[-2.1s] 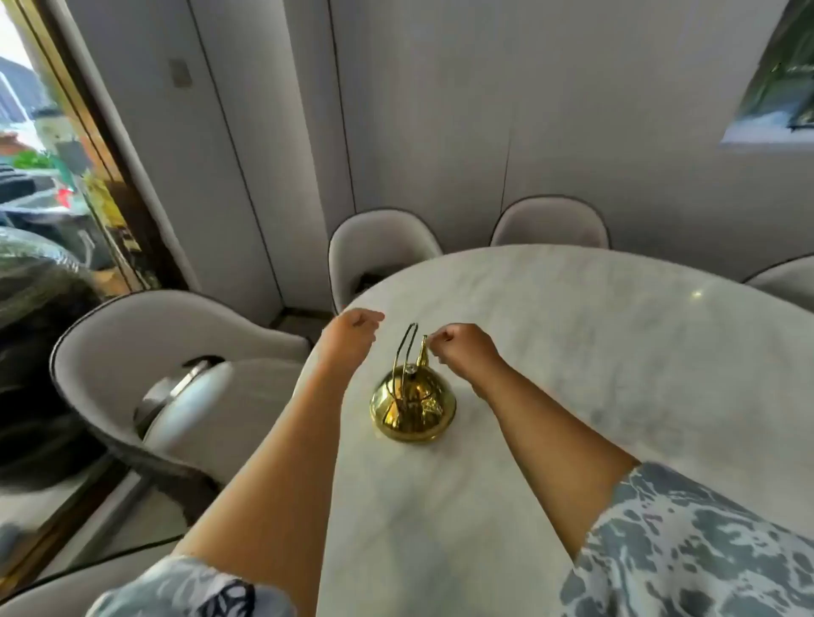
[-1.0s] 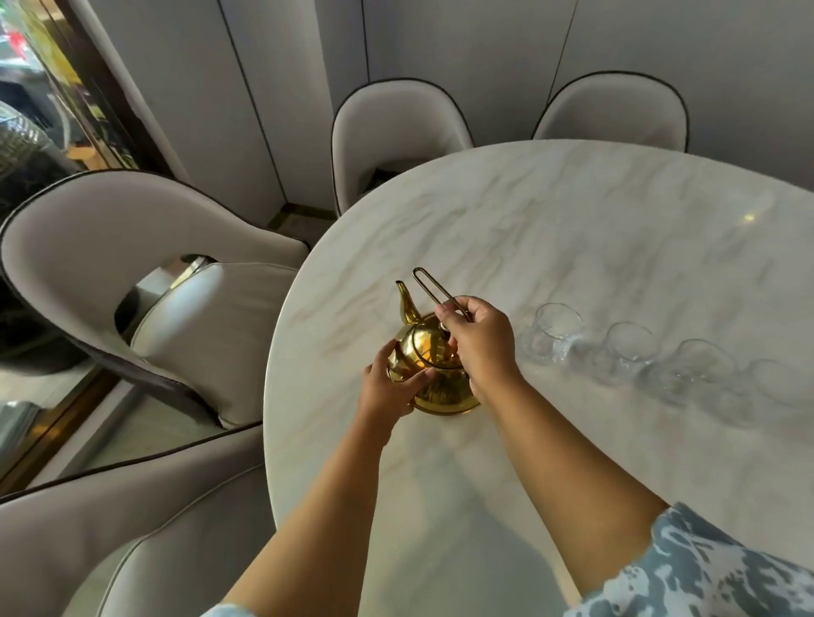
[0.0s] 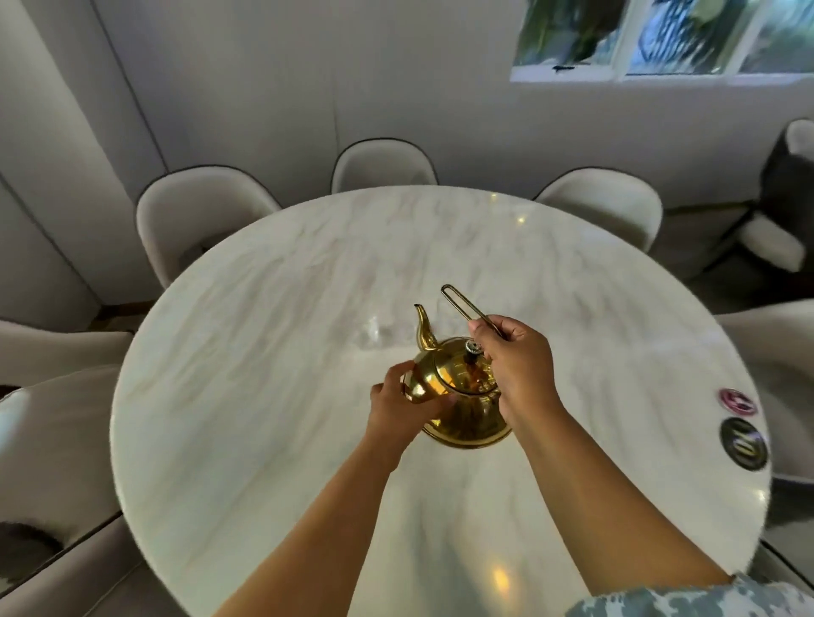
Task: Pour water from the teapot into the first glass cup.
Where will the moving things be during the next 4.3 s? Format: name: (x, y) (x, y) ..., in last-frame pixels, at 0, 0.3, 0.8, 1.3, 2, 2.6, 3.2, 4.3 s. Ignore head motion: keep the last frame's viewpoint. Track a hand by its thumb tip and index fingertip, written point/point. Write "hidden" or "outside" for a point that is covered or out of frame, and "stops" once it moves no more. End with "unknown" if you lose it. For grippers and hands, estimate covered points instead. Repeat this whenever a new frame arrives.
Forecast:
golden teapot: (462, 393) (536, 367) (549, 348) (551, 346) (549, 341) (550, 337) stops
left hand: (455, 394)/(417, 362) (528, 368)/(492, 341) (538, 340)/(510, 332) (540, 334)/(513, 335) (538, 329)/(515, 335) (537, 321)/(517, 331) (538, 320)/(519, 332) (537, 314)/(520, 328)
right hand: (475, 318)/(470, 321) (552, 297)/(547, 298) (545, 270)/(544, 279) (533, 265)/(536, 278) (522, 260)/(532, 268) (517, 258)/(530, 262) (515, 260)/(531, 266) (514, 258)/(534, 257)

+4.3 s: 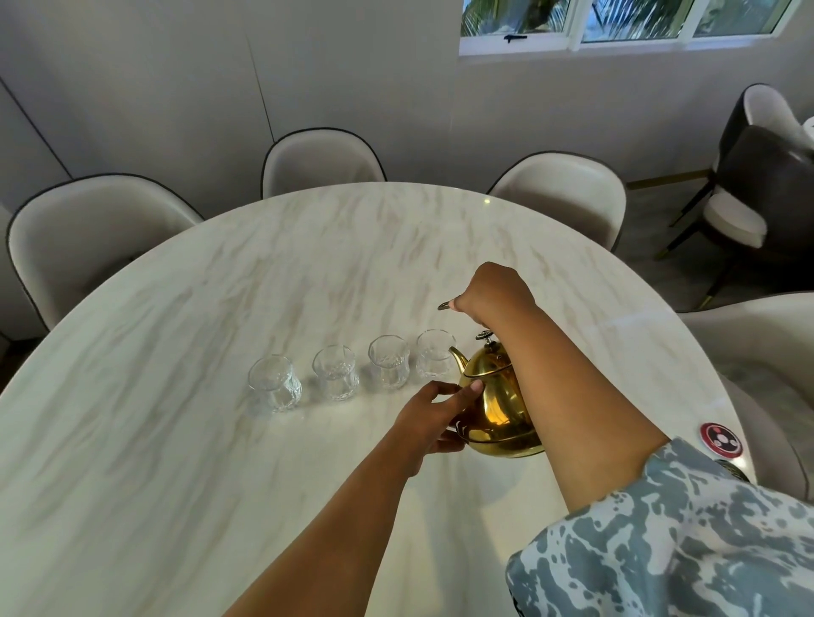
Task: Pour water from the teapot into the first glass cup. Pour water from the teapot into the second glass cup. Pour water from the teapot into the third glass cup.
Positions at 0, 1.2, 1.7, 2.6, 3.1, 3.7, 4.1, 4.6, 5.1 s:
golden teapot: (501, 403) (450, 416) (445, 407) (450, 408) (454, 405) (454, 403) (455, 406) (448, 416) (430, 425)
left hand: (480, 383)/(463, 389) (431, 404)/(410, 397) (419, 390)/(406, 393) (424, 388)/(409, 373) (426, 385)/(413, 373) (426, 381)/(413, 371) (427, 386)/(415, 376) (430, 401)/(411, 378) (416, 417)/(397, 385)
right hand: (449, 304)/(474, 302) (419, 310)/(428, 320) (393, 305)/(415, 309) (397, 305)/(417, 306) (393, 306)/(417, 308) (394, 305)/(419, 302) (395, 307)/(419, 306) (414, 313)/(427, 327) (406, 324)/(414, 329)

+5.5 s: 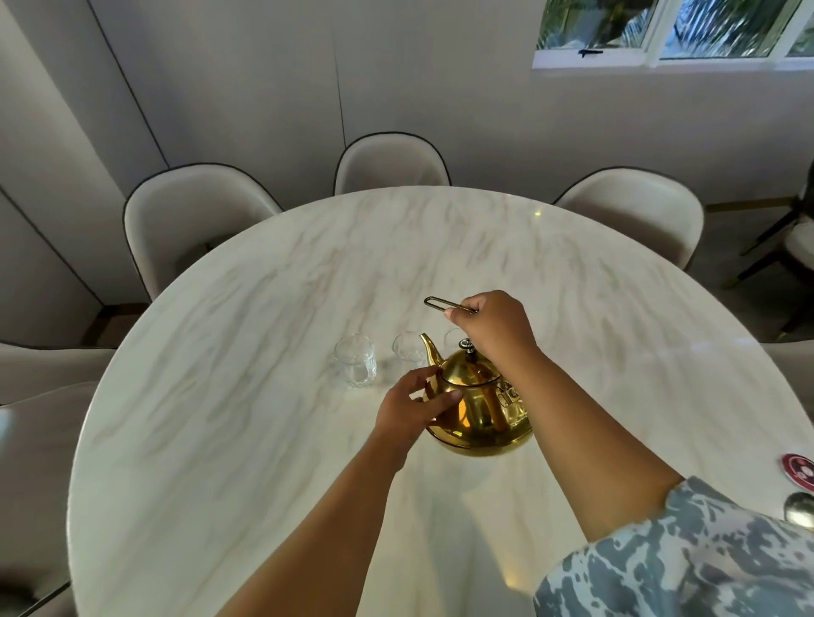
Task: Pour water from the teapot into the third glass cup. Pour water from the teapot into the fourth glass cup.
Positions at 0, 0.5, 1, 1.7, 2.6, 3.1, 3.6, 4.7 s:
golden teapot: (477, 403) (466, 398) (473, 392) (476, 387) (475, 388) (474, 394) (460, 413) (411, 394)
left hand: (460, 389)/(442, 367) (449, 382)/(434, 370) (450, 374)/(436, 364) (448, 366)/(436, 358) (447, 369)/(436, 361) (450, 377)/(437, 367) (447, 403)/(430, 373) (380, 383)/(371, 370)
right hand: (449, 303)/(456, 315) (420, 304)/(439, 307) (423, 301)/(440, 306) (425, 296)/(444, 296) (427, 296)/(442, 299) (423, 301)/(444, 308) (439, 314)/(450, 317) (361, 298)/(380, 310)

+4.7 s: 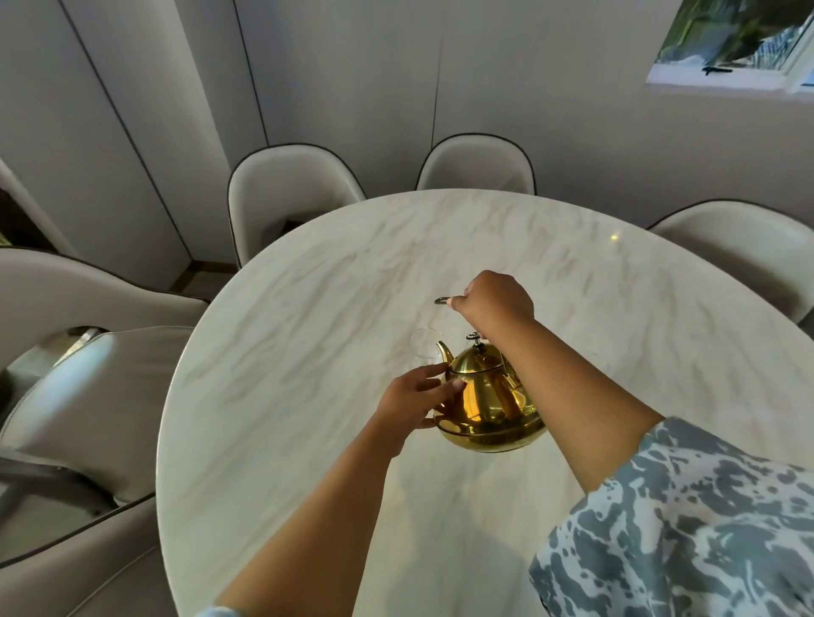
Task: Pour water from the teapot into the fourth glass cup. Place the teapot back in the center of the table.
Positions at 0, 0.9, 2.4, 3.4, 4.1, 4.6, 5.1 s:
golden teapot: (488, 398) (493, 390) (497, 385) (495, 388) (475, 422) (375, 401) (314, 374)
left hand: (461, 381)/(449, 366) (454, 376)/(449, 377) (455, 371)/(454, 370) (471, 396)/(451, 363) (450, 427)/(431, 393) (347, 391)/(328, 378) (300, 359)/(281, 349)
right hand: (454, 294)/(469, 309) (452, 292)/(467, 300) (456, 283)/(470, 290) (458, 283)/(473, 292) (462, 323)/(472, 348) (369, 321)/(365, 341) (309, 317)/(307, 320)

